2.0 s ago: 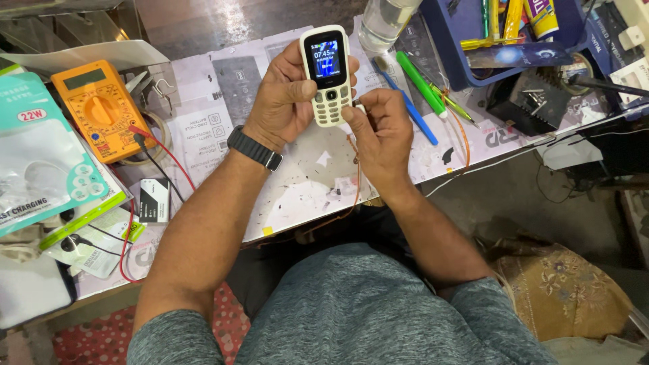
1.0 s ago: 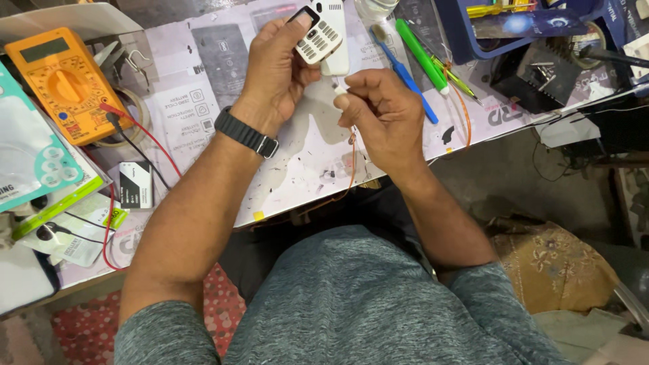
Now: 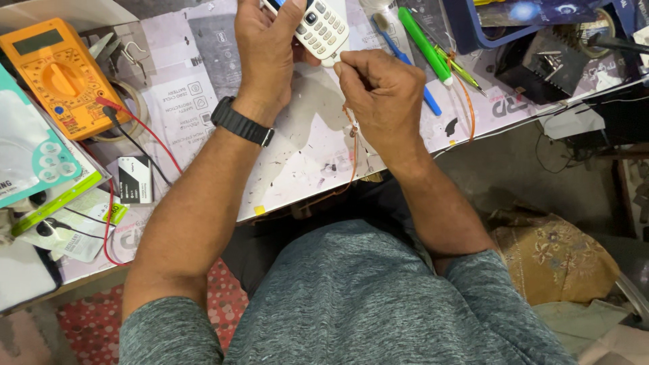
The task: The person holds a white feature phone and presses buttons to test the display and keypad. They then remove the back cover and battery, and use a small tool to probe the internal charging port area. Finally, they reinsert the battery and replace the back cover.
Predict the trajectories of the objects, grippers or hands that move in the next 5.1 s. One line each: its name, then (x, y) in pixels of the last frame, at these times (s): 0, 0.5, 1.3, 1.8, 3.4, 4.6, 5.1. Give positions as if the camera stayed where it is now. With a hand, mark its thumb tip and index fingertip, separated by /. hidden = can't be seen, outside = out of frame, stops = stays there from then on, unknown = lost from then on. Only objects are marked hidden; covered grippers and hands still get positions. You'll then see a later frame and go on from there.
white feature phone: (313, 22) (317, 21) (321, 26) (325, 33) (295, 30) (278, 36) (275, 30)
white charging cable: (439, 154) (442, 162) (439, 164) (382, 153) (441, 165) stops
left hand: outside (305, 8)/outside (309, 14)/outside (314, 18)/(302, 12) (293, 32)/(289, 22) (272, 28)/(283, 26) (270, 25)/(278, 24)
right hand: (339, 66)/(339, 64) (347, 65)/(347, 62) (346, 74)/(349, 67) (350, 79)/(341, 75) (555, 108)/(579, 101) unknown

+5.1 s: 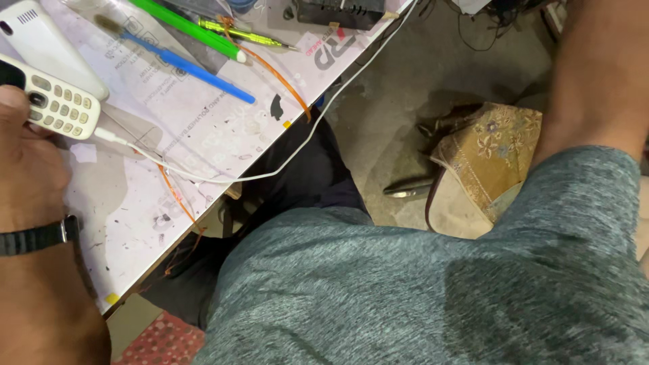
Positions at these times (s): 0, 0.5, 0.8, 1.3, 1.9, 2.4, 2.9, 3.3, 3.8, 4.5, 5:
white feature phone: (41, 99) (102, 61) (131, 48) (104, 44) (114, 46) (118, 46) (115, 45) (120, 46) (127, 46) (133, 47) (135, 51)
white charging cable: (262, 175) (262, 175) (262, 175) (257, 124) (258, 122) (264, 119) (276, 103) (274, 112) (230, 132) (233, 133) (235, 135)
left hand: (25, 101)/(41, 89) (77, 56)/(37, 38) (95, 34)/(101, 36) (72, 31)/(81, 43) (78, 31)/(89, 43) (85, 33)/(98, 55) (75, 35)/(90, 48) (81, 33)/(93, 42) (88, 32)/(101, 42) (96, 35)/(108, 44) (96, 37)/(110, 44)

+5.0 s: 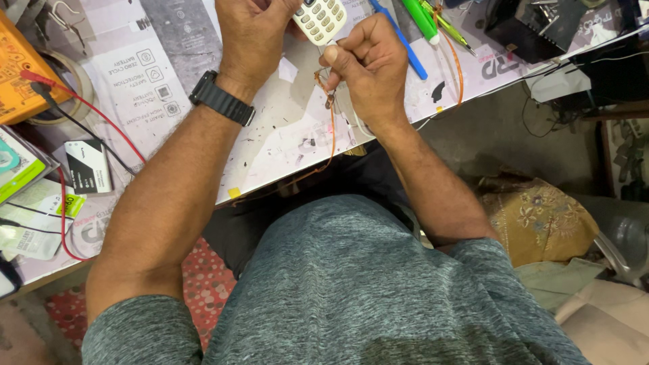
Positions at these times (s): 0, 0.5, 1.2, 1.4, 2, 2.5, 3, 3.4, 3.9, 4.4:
white charging cable: (366, 131) (366, 132) (368, 133) (369, 133) (380, 146) stops
left hand: outside outside/(303, 0) outside/(301, 1) outside (318, 3)/outside (331, 17)/outside (336, 18)/outside (336, 21)/outside (334, 21)/outside (335, 21)/outside
right hand: (330, 47)/(346, 46) (330, 48)/(350, 47) (332, 49)/(351, 47) (328, 53)/(350, 48) (327, 46)/(346, 1) (348, 29)/(344, 25) (353, 36)/(342, 29) stops

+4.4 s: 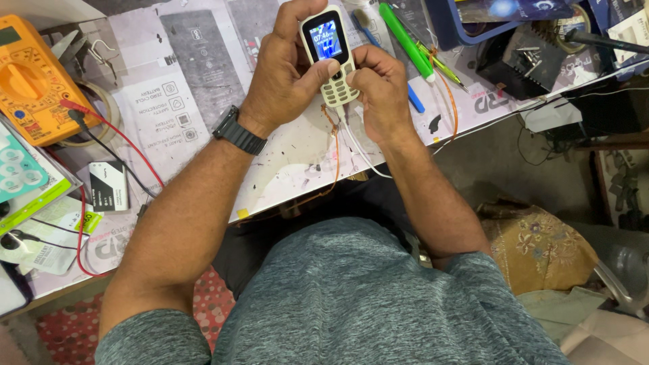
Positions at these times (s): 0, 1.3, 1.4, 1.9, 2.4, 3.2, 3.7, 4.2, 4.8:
white feature phone: (331, 57) (318, 47) (319, 48) (319, 50) (319, 42) (321, 40) (320, 41) (319, 42) (312, 40)
white charging cable: (381, 173) (381, 161) (382, 163) (382, 163) (384, 162) (384, 163) (384, 164) (382, 164) (430, 158)
left hand: (339, 62)/(320, 10) (314, 38)/(300, 24) (314, 37)/(301, 24) (313, 37)/(306, 27) (322, 44)/outside (327, 46)/outside (329, 44)/outside (327, 42)/outside (317, 37)/outside
right hand: (354, 77)/(342, 67) (337, 98)/(335, 59) (338, 95)/(335, 60) (335, 91)/(334, 59) (340, 83)/(336, 58) (343, 83)/(339, 60) (342, 83)/(339, 62) (335, 96)/(336, 60) (330, 87)/(346, 75)

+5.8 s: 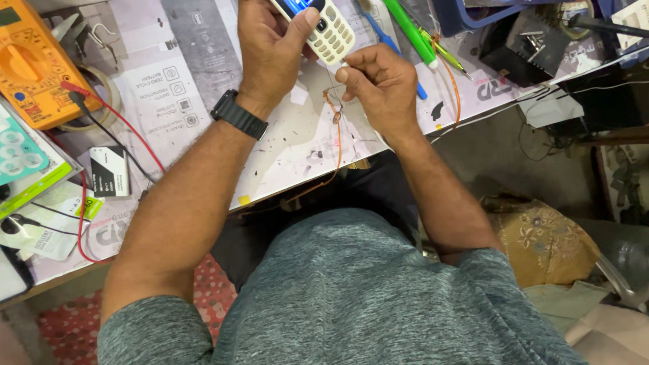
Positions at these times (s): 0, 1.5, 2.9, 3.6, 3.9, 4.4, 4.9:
white charging cable: (437, 140) (443, 132) (436, 140) (390, 147) stops
left hand: (311, 12)/(293, 0) outside (299, 1)/outside (323, 15)/outside (334, 28)/outside (333, 28)/outside (329, 25)/outside
right hand: (341, 71)/(348, 62) (344, 56)/(345, 50) (346, 60)/(347, 54) (343, 73)/(355, 58) (348, 74)/(357, 48) (349, 78)/(358, 41) (346, 76)/(363, 43)

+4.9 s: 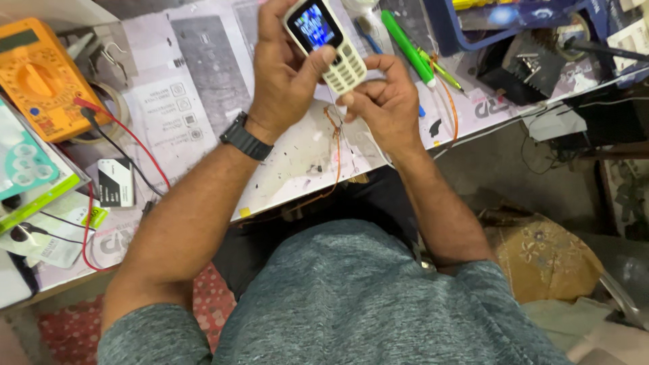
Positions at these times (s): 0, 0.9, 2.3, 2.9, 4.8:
white charging cable: (390, 163) (431, 161) (391, 166) (389, 166) (409, 196)
left hand: (331, 49)/(301, 3) (318, 48)/(297, 17) (334, 57)/(304, 8) (334, 61)/(307, 7) unknown
right hand: (347, 95)/(364, 63) (343, 94)/(357, 90) (348, 100)/(357, 80) (346, 102)/(355, 77) (370, 106)/(381, 93)

